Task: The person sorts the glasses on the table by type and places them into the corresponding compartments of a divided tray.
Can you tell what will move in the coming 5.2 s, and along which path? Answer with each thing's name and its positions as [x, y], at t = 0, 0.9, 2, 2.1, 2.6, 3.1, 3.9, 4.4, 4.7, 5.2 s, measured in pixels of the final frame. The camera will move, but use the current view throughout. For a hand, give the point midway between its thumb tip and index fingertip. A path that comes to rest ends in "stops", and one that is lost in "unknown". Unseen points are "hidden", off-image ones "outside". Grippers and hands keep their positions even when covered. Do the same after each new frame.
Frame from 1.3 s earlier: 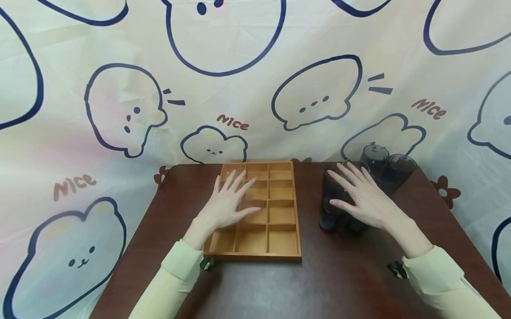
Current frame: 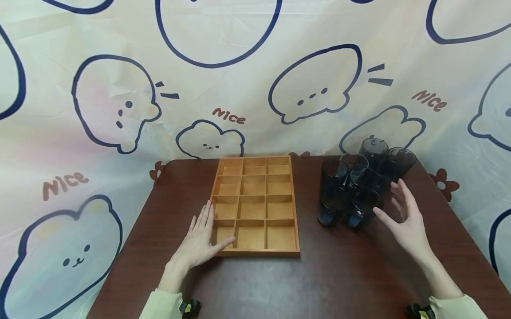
smoky gray glass tumbler: [363, 209] [365, 208] [378, 209] [379, 207] [391, 189] [380, 175] [329, 148] [296, 151] [286, 153] [279, 153]
right hand: [383, 195] [366, 204] [374, 203] [376, 202] [389, 181] [376, 165] [327, 135] [294, 139] [284, 141] [277, 143]

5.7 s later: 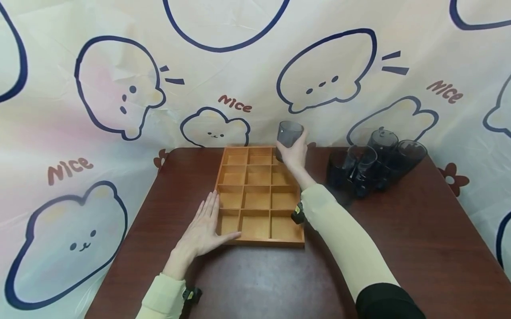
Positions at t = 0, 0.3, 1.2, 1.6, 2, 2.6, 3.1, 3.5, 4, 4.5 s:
right hand: [285, 133] [281, 137] [280, 144] [280, 146] [281, 146] [286, 149] [285, 158] [284, 173] [290, 192] [308, 218]

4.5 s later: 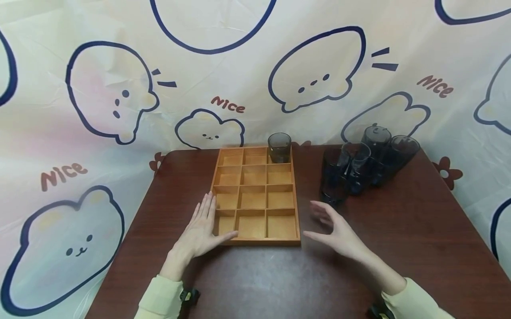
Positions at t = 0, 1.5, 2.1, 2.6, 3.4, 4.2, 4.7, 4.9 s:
smoky gray glass tumbler: [334, 193] [334, 193] [334, 195] [334, 194] [332, 193] [324, 179] [315, 173] [313, 171]
right hand: [303, 216] [335, 194] [329, 190] [327, 190] [329, 182] [321, 169] [312, 162] [309, 159]

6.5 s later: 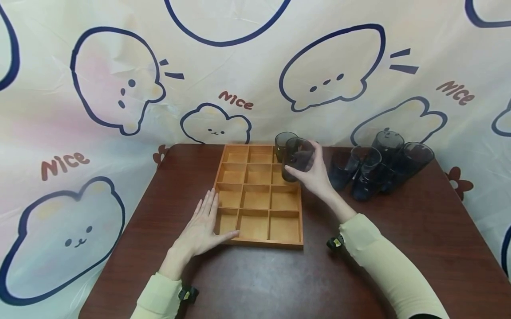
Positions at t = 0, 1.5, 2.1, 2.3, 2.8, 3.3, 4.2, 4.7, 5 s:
smoky gray glass tumbler: [297, 159] [290, 165] [289, 166] stops
right hand: [292, 154] [286, 163] [283, 165] [283, 166] [282, 165] [288, 167] [320, 184] [364, 178] [377, 178]

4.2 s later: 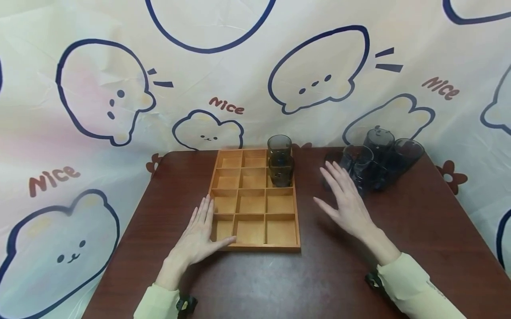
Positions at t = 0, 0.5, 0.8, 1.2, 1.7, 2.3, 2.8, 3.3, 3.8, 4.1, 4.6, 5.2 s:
smoky gray glass tumbler: [363, 181] [363, 181] [363, 181] [363, 181] [363, 181] [364, 180] [364, 180] [364, 181] [363, 185] [359, 187] [348, 190] [331, 185]
right hand: [313, 184] [355, 177] [368, 176] [370, 179] [363, 179] [360, 175] [361, 175] [361, 175] [361, 176] [358, 177] [347, 180] [329, 177]

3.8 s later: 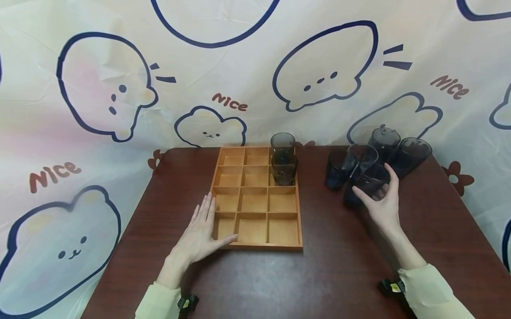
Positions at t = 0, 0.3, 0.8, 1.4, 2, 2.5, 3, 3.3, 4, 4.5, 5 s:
smoky gray glass tumbler: [367, 185] [364, 187] [353, 190] [334, 185] [308, 182] [293, 186] [287, 189] [284, 190] stops
right hand: [366, 176] [363, 177] [351, 180] [333, 176] [305, 174] [288, 178] [281, 186] [279, 189] stops

